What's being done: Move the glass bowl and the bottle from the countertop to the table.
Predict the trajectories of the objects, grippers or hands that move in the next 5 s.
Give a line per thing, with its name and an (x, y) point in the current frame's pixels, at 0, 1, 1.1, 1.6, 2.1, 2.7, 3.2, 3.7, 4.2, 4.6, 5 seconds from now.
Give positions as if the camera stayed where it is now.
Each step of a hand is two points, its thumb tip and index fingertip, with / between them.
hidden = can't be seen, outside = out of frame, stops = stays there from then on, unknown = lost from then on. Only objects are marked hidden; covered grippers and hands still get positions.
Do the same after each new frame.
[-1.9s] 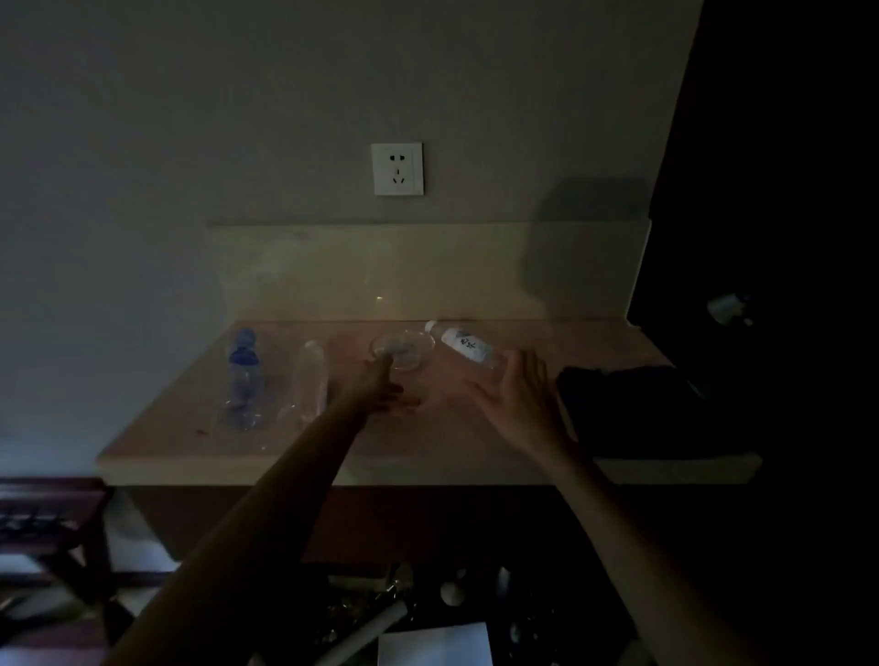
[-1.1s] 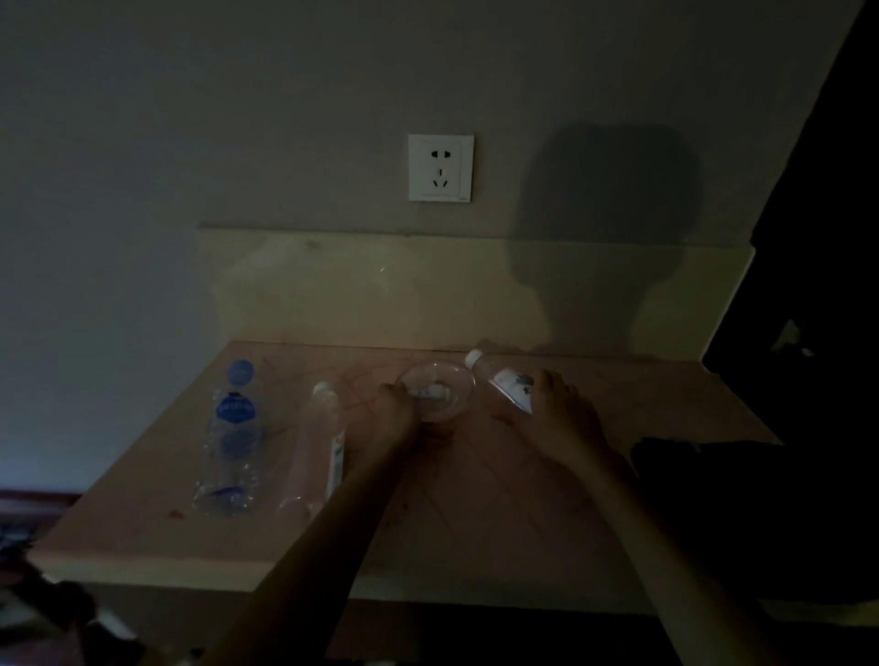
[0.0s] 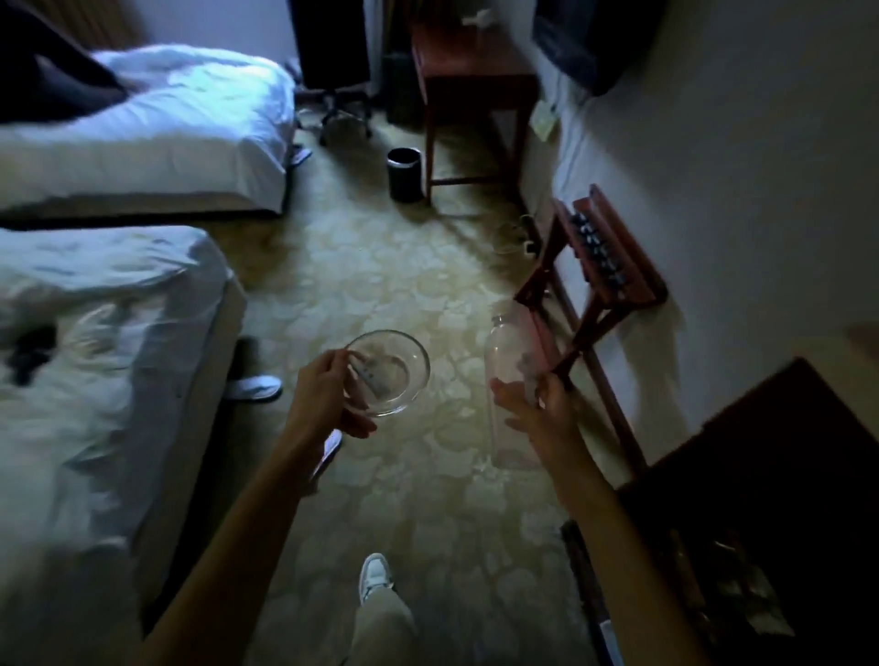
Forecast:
clear glass bowl: (385, 372) (330, 136) (327, 117) (327, 68) (346, 44) (358, 18) (399, 9) (440, 34) (449, 47) stops
clear bottle with white cap and white label: (514, 386) (383, 135) (378, 118) (366, 66) (375, 46) (384, 32) (411, 18) (448, 33) (450, 42) stops
left hand: (347, 354)/(368, 362) (307, 132)/(321, 139) (305, 115)/(319, 119) (311, 66)/(321, 73) (335, 42)/(341, 49) (352, 19)/(356, 24) (399, 11)/(399, 13) (438, 36)/(442, 38) (450, 48)/(450, 53) (448, 47)/(447, 56) (400, 55)/(397, 58)
right hand: (485, 383)/(510, 369) (373, 139)/(385, 133) (368, 119)/(380, 118) (359, 65)/(368, 74) (368, 42)/(380, 52) (379, 30)/(390, 38) (408, 18)/(418, 24) (441, 37)/(453, 38) (443, 45)/(454, 47) (430, 54)/(438, 52) (370, 74)/(371, 79)

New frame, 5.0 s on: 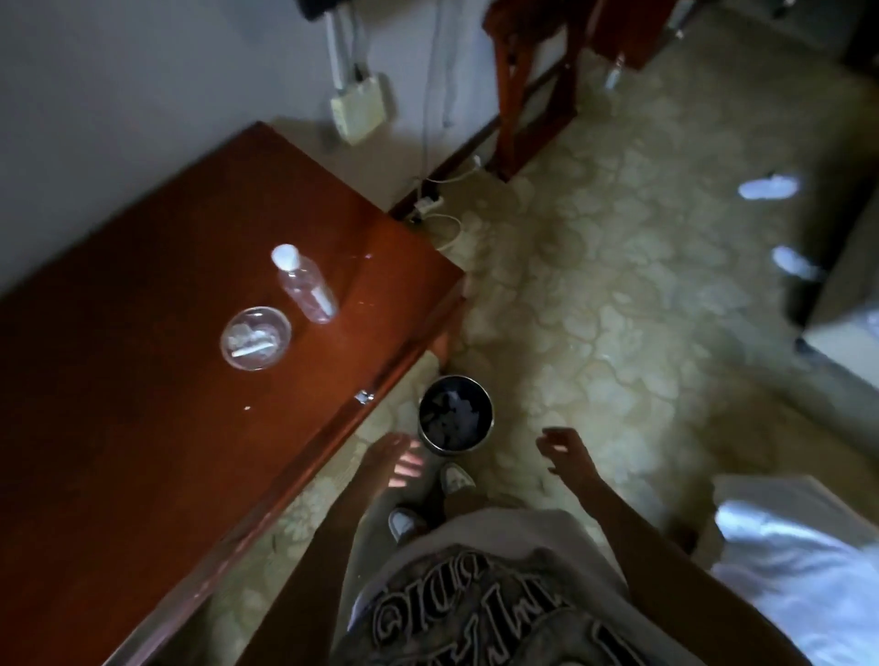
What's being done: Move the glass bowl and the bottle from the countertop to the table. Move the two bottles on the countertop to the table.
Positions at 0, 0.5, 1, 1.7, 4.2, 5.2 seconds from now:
left hand: (409, 441)/(418, 450) (540, 388)/(534, 401) (579, 329)/(578, 343) (755, 98)/(753, 108) outside outside
right hand: (542, 449)/(546, 439) (658, 547)/(663, 549) (745, 346)/(741, 354) (809, 249)/(819, 239) outside outside

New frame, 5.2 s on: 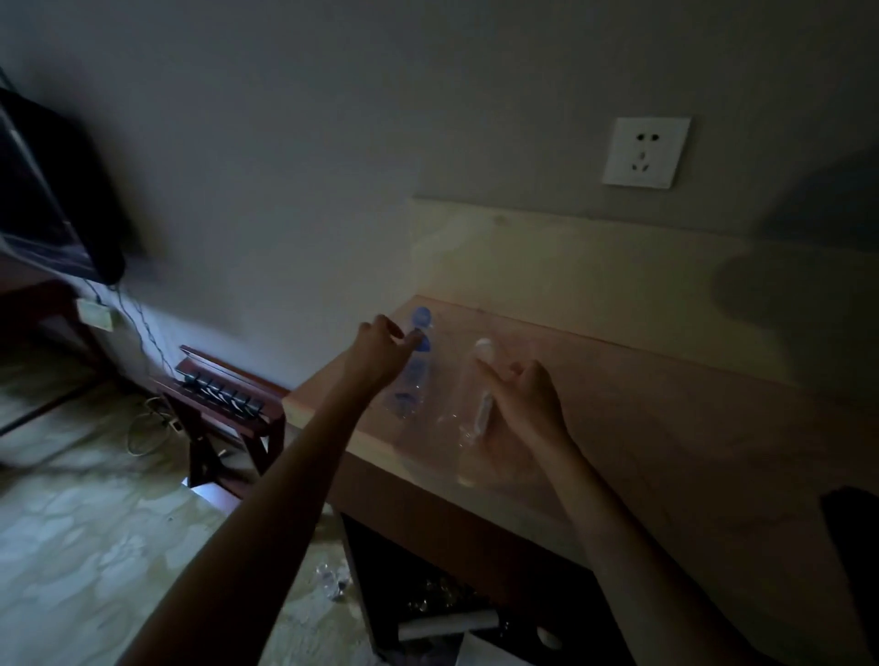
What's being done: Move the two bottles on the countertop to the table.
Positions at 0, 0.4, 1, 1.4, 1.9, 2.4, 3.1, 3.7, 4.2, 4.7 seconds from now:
clear bottle with blue cap and blue label: (412, 365) (406, 367) (105, 519) outside outside outside outside outside outside outside
clear bottle with white cap and orange-marked label: (474, 394) (465, 389) (227, 452) (30, 534) outside outside outside outside outside outside
left hand: (420, 332)/(396, 338) (429, 355)/(405, 353) (121, 502)/(130, 492) outside outside outside outside outside outside outside
right hand: (480, 356)/(504, 372) (422, 360)/(475, 365) (204, 458)/(234, 425) outside/(7, 513) outside outside outside outside outside outside

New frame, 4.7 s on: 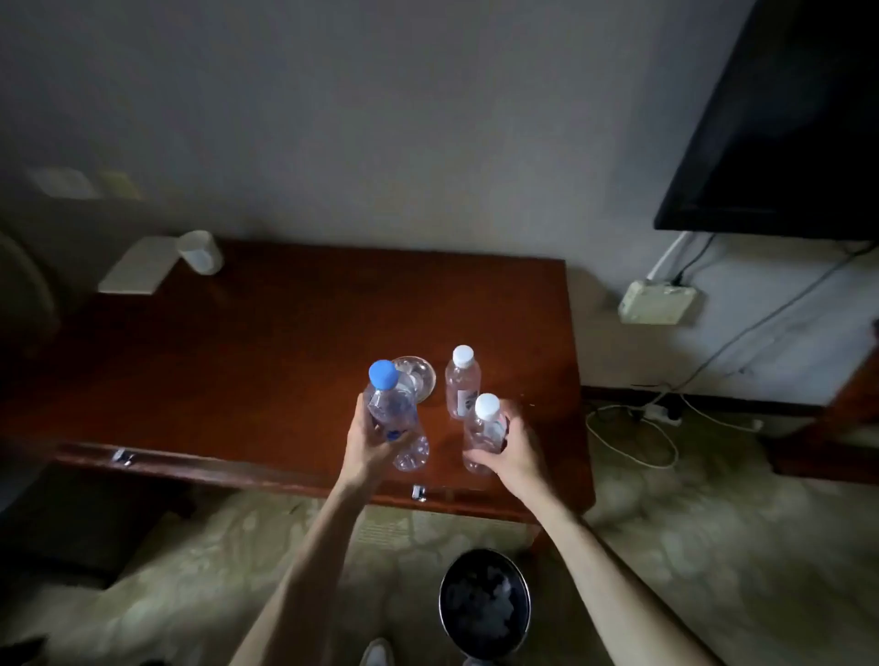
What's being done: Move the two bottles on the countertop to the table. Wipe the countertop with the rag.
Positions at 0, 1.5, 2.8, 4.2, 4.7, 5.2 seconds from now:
clear bottle with white cap and orange-marked label: (483, 434) (461, 446) hidden hidden hidden hidden
left hand: (418, 437)/(389, 395) (394, 558)/(380, 536) outside outside outside outside
right hand: (462, 459)/(492, 410) (508, 629)/(535, 622) outside outside outside outside

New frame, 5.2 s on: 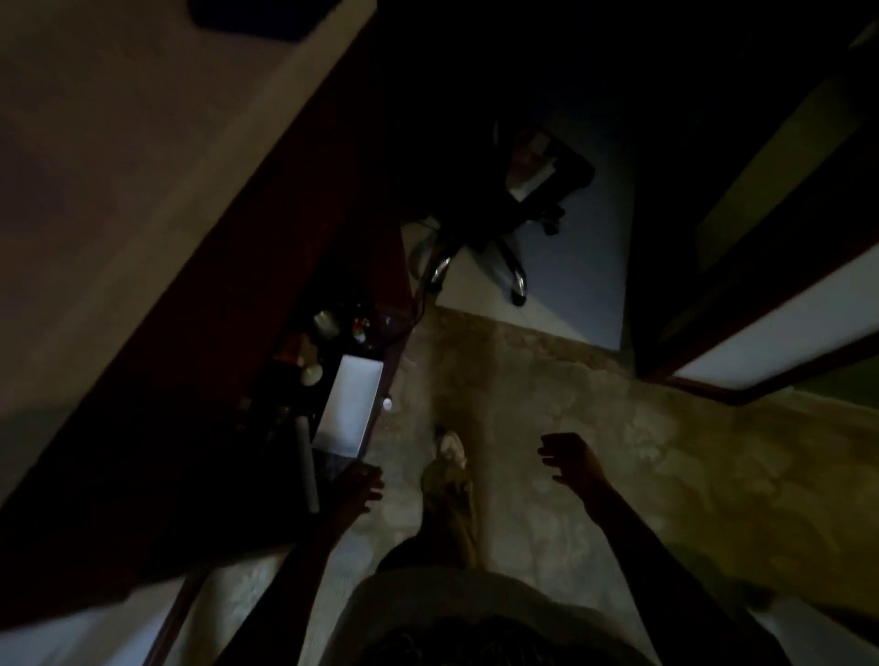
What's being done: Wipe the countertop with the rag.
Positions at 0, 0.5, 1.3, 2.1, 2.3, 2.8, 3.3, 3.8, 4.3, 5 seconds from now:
dark purple rag: (258, 15) (258, 15) (247, 9) (271, 23) (274, 36) (101, 20) (243, 76) (20, 78) (178, 130) outside
left hand: (376, 476)/(379, 481) (342, 43)/(337, 35) (254, 46)/(226, 56) (260, 77)/(211, 79) (206, 82)/(151, 89) (216, 101)/(164, 109) (173, 146)/(122, 150) (144, 168)/(104, 173) (98, 197)/(57, 211) (75, 254)/(22, 256)
right hand: (551, 445)/(541, 446) (388, 47)/(384, 39) outside (267, 19)/(210, 9) (257, 32)/(200, 18) (77, 35)/(34, 22) (231, 86)/(162, 71) outside (169, 149)/(87, 140) outside

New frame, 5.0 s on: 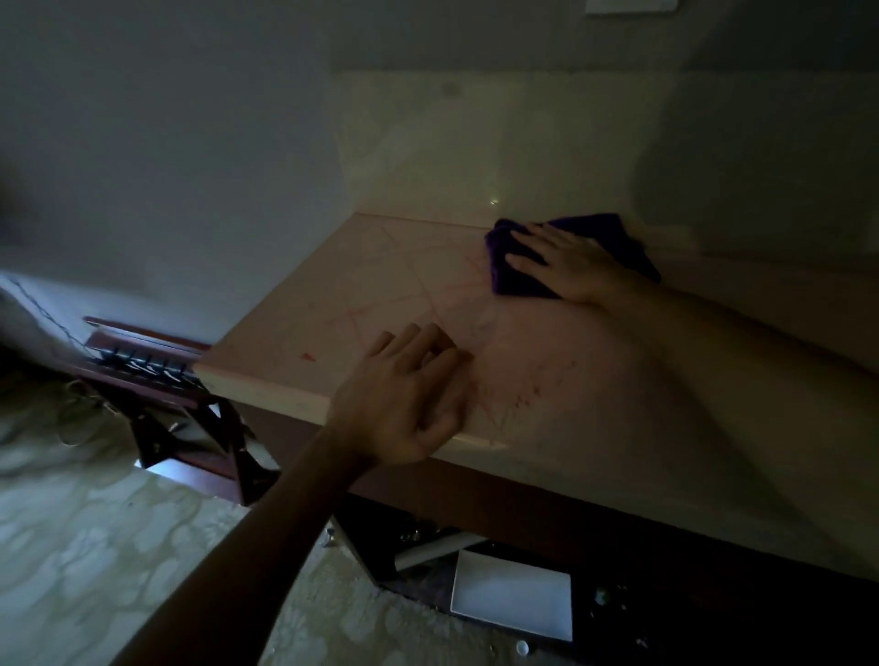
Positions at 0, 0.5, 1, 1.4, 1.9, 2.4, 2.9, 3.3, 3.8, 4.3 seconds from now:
dark purple rag: (566, 255) (538, 392) (497, 257) (470, 294) (404, 307) (394, 241) (284, 360) (358, 258) (364, 231) (590, 261)
left hand: (463, 399)/(461, 362) (401, 384)/(392, 368) (364, 367)/(375, 341) (359, 363)/(361, 339) (277, 340)/(291, 315) (267, 331)/(284, 310) (176, 301)/(208, 291) (266, 335)/(277, 310) (323, 338)/(337, 314) (528, 397)/(543, 362)
right hand: (509, 260)/(516, 235) (464, 403)/(474, 334) (443, 262)/(455, 233) (406, 298)/(426, 262) (339, 308)/(361, 271) (341, 244)/(361, 219) (212, 364)/(247, 309) (305, 261)/(329, 234) (311, 240)/(328, 217) (549, 272)/(543, 240)

